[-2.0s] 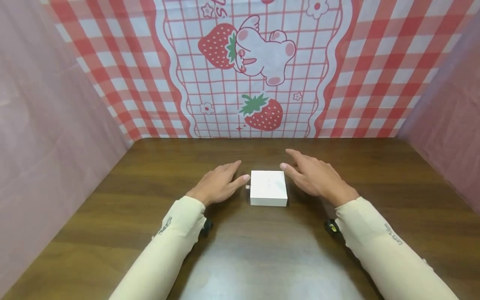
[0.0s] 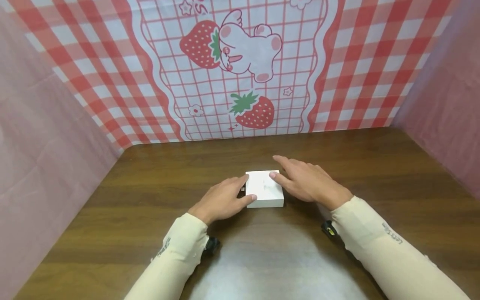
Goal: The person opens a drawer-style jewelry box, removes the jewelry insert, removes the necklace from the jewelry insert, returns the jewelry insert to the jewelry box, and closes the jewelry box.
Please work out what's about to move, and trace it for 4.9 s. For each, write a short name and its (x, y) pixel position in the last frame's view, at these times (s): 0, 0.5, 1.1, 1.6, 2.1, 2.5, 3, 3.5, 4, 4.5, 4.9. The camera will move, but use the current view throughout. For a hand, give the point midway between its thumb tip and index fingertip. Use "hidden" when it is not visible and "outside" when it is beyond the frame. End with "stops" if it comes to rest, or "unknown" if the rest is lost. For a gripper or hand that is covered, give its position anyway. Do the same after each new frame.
left hand: (257, 185) (257, 184) (257, 184) (257, 184) (257, 184) (257, 184) (257, 184) (256, 184) (251, 186) (247, 194) (245, 193)
right hand: (276, 165) (275, 168) (272, 172) (272, 175) (272, 176) (273, 178) stops

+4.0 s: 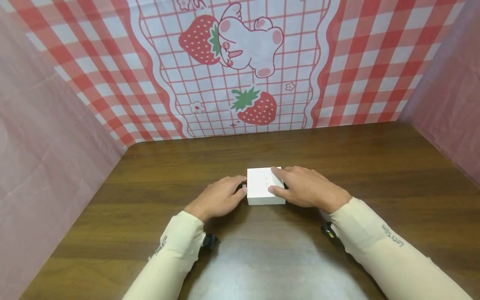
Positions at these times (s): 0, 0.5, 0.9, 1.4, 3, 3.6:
left hand: (253, 184) (248, 191) (246, 191) (247, 189) (243, 188) (242, 189)

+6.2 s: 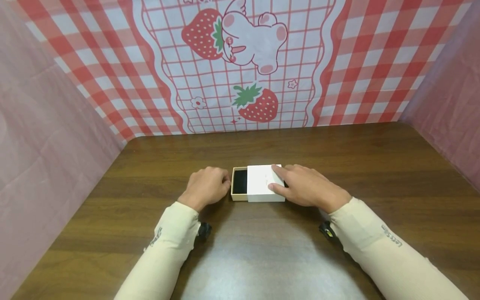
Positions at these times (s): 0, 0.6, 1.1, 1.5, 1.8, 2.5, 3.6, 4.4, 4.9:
left hand: (230, 184) (225, 184) (223, 184) (223, 184) (224, 183) (221, 183) stops

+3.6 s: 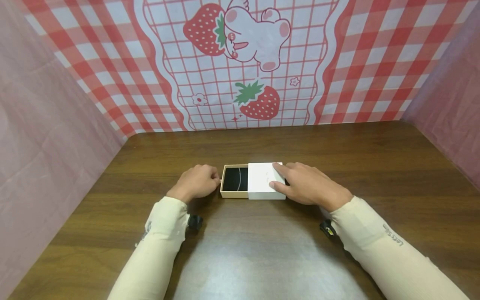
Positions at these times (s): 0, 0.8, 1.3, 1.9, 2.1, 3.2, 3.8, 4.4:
left hand: (222, 181) (221, 180) (219, 182) (218, 181) (218, 180) (223, 162) (230, 170) (235, 172)

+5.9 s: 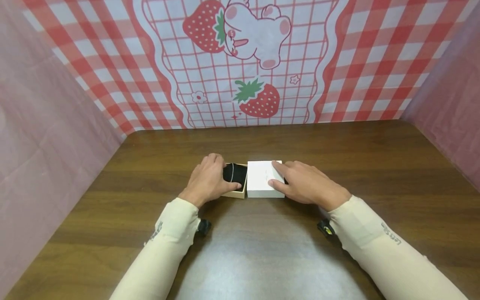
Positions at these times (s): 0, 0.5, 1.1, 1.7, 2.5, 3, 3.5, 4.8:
tan cardboard drawer tray: (234, 185) (234, 187) (231, 187) (229, 190) (230, 196) stops
thin silver necklace: (233, 172) (233, 172) (234, 180) (232, 182) (226, 180) (225, 179) (225, 177) (236, 173)
left hand: (237, 176) (238, 174) (235, 164) (234, 166) (228, 161) (226, 161) (225, 159) (234, 157)

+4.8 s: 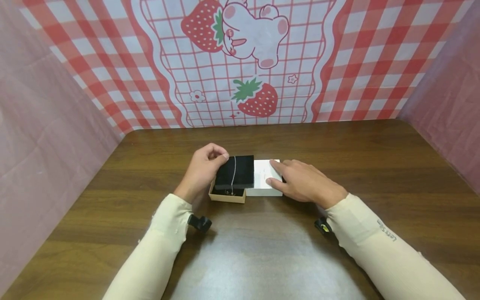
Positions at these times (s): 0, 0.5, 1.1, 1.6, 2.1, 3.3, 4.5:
black foam jewelry insert: (235, 172) (239, 175) (244, 178) (248, 178) (259, 174) (257, 172) (268, 147)
thin silver necklace: (234, 172) (239, 175) (244, 176) (247, 177) (256, 175) (256, 172) (268, 153)
left hand: (232, 155) (237, 157) (243, 158) (246, 158) stops

